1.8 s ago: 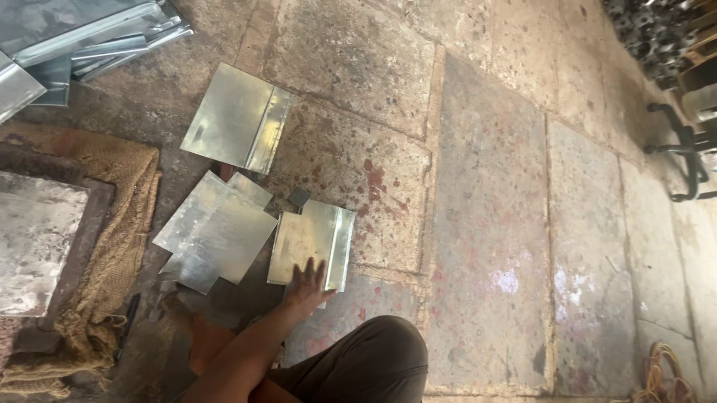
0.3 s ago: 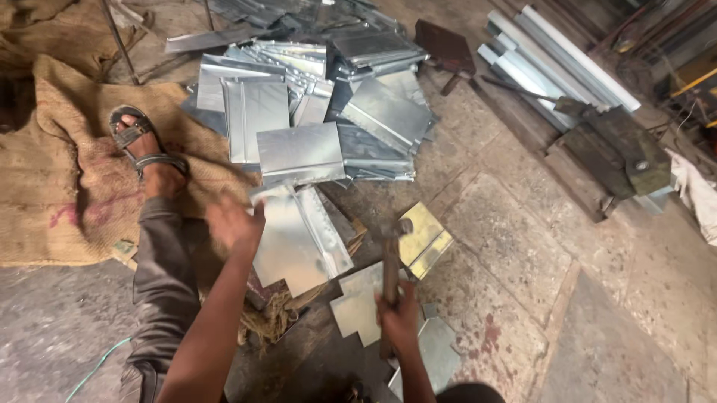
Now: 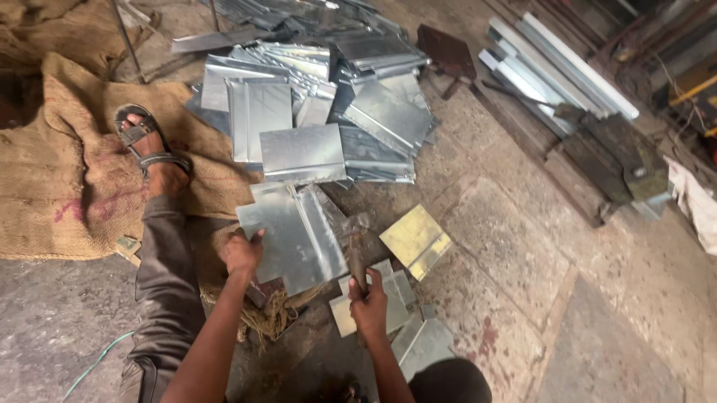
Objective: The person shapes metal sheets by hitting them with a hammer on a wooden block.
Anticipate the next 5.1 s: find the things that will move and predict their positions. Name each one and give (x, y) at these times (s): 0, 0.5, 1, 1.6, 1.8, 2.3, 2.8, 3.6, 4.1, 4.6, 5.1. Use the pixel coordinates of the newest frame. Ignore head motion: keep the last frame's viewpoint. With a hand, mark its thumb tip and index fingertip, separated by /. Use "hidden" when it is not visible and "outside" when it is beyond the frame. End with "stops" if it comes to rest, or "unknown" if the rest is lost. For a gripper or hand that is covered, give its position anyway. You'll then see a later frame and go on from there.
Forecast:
hammer with wooden handle: (357, 255) (386, 235) (361, 238) (370, 229) (401, 237) (415, 224) (382, 227) (361, 234) (353, 229) (340, 260) (339, 263)
notched metal sheet with folded seam: (291, 237) (299, 270) (305, 272) (304, 267) (306, 268) (305, 265) (303, 265) (300, 252) (297, 242) (297, 214) (298, 211)
left hand: (262, 230)/(244, 233) (288, 250)/(260, 247) (290, 249)/(261, 249) (288, 247)/(259, 247) (291, 245)/(260, 248) (289, 243)/(257, 245) (286, 242)/(258, 243) (288, 231)/(257, 236) (282, 225)/(251, 232) (283, 197)/(253, 203) (281, 194)/(254, 201)
right hand: (350, 279)/(361, 271) (375, 273)/(398, 246) (354, 264)/(370, 244) (362, 264)/(380, 239) (372, 267)/(399, 246) (383, 260)/(413, 239) (369, 262)/(394, 239) (354, 259)/(371, 241) (348, 254)/(363, 231) (336, 286)/(351, 263) (341, 283)/(351, 259)

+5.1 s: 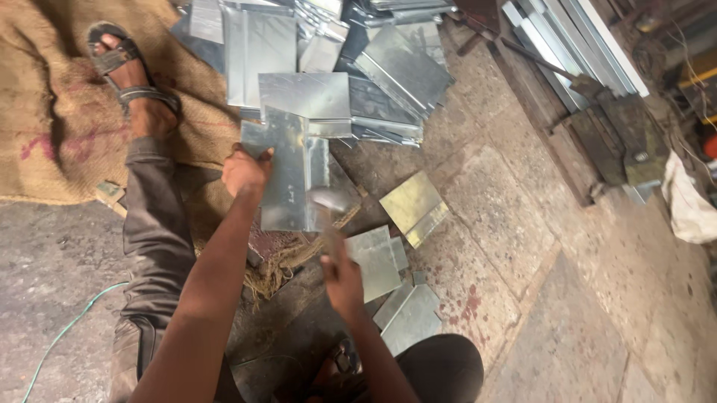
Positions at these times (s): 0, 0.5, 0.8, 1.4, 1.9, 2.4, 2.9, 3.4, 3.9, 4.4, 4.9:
hammer with wooden handle: (334, 233) (329, 226) (361, 226) (333, 228) (346, 230) (350, 224) (382, 216) (358, 223) (347, 218) (337, 223) (355, 223)
notched metal sheet with folded seam: (287, 171) (286, 169) (289, 172) (281, 167) (287, 167) (282, 165) (280, 187) (281, 199) (280, 198) (276, 219) (276, 224)
left hand: (271, 153)/(240, 159) (271, 153)/(241, 157) (273, 152)/(241, 156) (266, 146)/(237, 148) (272, 144)/(238, 143) (266, 145)/(234, 150) (264, 166)/(230, 165) (268, 175)/(232, 176) (264, 177)/(228, 177) (264, 199)/(227, 197) (263, 197)/(227, 204)
right hand: (336, 254)/(347, 229) (334, 254)/(347, 228) (347, 261)/(368, 235) (336, 257)/(352, 232) (336, 252)/(353, 230) (344, 259)/(362, 234) (370, 248)/(393, 225) (351, 254)/(369, 230) (341, 248)/(359, 224) (334, 250)/(348, 226) (354, 239)/(365, 222)

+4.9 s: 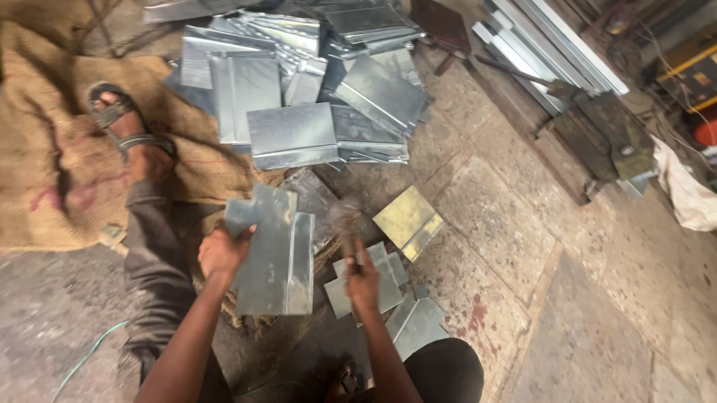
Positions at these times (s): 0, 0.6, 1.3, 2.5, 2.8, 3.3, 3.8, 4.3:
hammer with wooden handle: (348, 242) (414, 241) (353, 231) (370, 235) (383, 216) (367, 225) (353, 225) (356, 226)
notched metal sheet with folded seam: (272, 250) (291, 235) (279, 240) (283, 272) (283, 271) (282, 272) (281, 265) (279, 266)
left hand: (258, 225)/(225, 235) (226, 236)/(246, 229) (260, 244)/(228, 240) (269, 269)/(234, 272) (269, 269)/(233, 270) (267, 266)/(233, 269) (265, 262)/(231, 265) (262, 261)/(231, 265)
right hand: (348, 257)/(358, 240) (407, 255)/(424, 239) (348, 261)/(365, 241) (355, 249)/(355, 249) (376, 247)/(377, 246) (367, 260)/(365, 266) (353, 260)/(357, 262) (352, 263)/(356, 263)

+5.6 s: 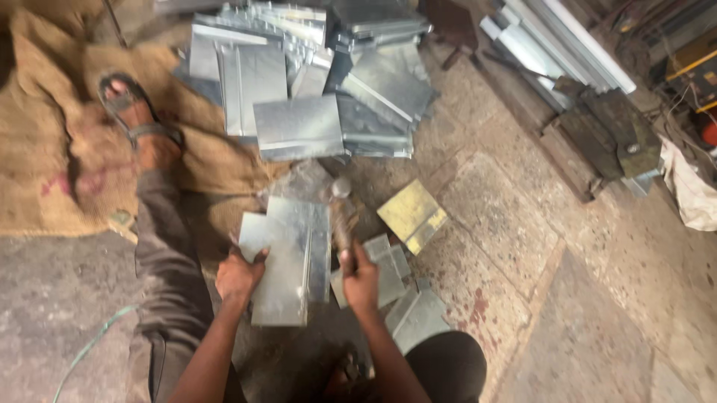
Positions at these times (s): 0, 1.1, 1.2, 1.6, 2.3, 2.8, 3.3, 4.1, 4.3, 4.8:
hammer with wooden handle: (342, 224) (347, 229) (330, 230) (324, 232) (389, 208) (366, 205) (354, 207) (337, 226) (363, 210) (358, 221)
notched metal sheet with folded seam: (283, 260) (289, 247) (287, 246) (287, 245) (272, 250) (271, 248) (275, 219) (275, 209) (274, 208) (274, 200)
left hand: (267, 248)/(237, 252) (273, 235)/(243, 240) (273, 238)/(241, 240) (272, 237)/(241, 243) (254, 239)/(223, 245) (254, 243)/(224, 249) (259, 210)/(232, 222) (257, 202)/(230, 212) (255, 201)/(228, 214) (254, 192)/(227, 204)
right hand: (343, 251)/(346, 235) (340, 254)/(346, 236) (336, 255)/(342, 236) (335, 253)/(341, 239) (384, 238)/(388, 220) (363, 236)/(361, 228) (354, 243)/(365, 222) (339, 246)/(348, 222) (361, 244)/(374, 220) (356, 256)/(368, 231)

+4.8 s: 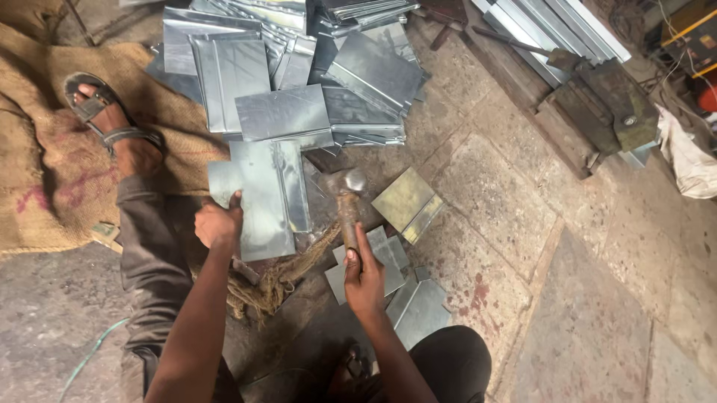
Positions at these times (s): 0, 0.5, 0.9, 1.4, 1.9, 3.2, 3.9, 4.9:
hammer with wooden handle: (348, 217) (353, 216) (342, 219) (339, 221) (345, 217) (342, 232) (314, 219) (328, 227)
notched metal sheet with folded seam: (261, 199) (254, 193) (250, 189) (246, 188) (265, 190) (269, 181) stops
left hand: (240, 192)/(212, 206) (233, 188)/(207, 199) (230, 186)/(202, 201) (227, 183)/(202, 201) (245, 186)/(217, 198) (248, 175)/(220, 188) (244, 172)/(217, 184) (244, 170)/(214, 181)
right hand: (348, 253)/(359, 227) (354, 253)/(365, 227) (343, 255)/(351, 231) (341, 255)/(350, 231) (346, 252)/(357, 226) (333, 266)/(349, 239) (317, 253)/(324, 227) (334, 264)/(340, 238)

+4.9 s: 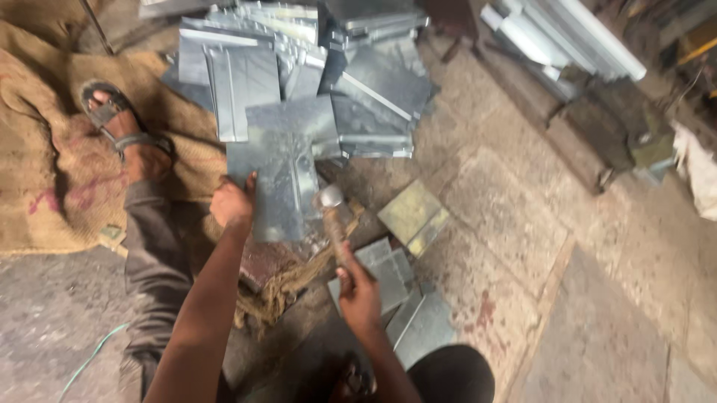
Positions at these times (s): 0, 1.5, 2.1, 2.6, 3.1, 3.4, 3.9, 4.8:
hammer with wooden handle: (335, 231) (319, 250) (346, 235) (320, 250) (320, 255) (344, 250) (391, 232) (556, 262)
notched metal sheet with folded seam: (276, 185) (273, 192) (281, 219) (281, 206) (281, 204) (277, 203) (288, 190) (287, 235)
left hand: (254, 173)/(225, 183) (256, 183)/(229, 196) (262, 211)/(235, 222) (261, 198)/(235, 212) (262, 196)/(235, 209) (258, 197)/(230, 210) (254, 194)/(248, 193) (253, 263)/(260, 240)
right hand: (340, 267)/(347, 242) (327, 278)/(333, 258) (347, 269)/(359, 246) (328, 277)/(335, 255) (328, 282)/(338, 262) (345, 277)/(354, 260) (387, 257)/(398, 245) (536, 291)/(556, 281)

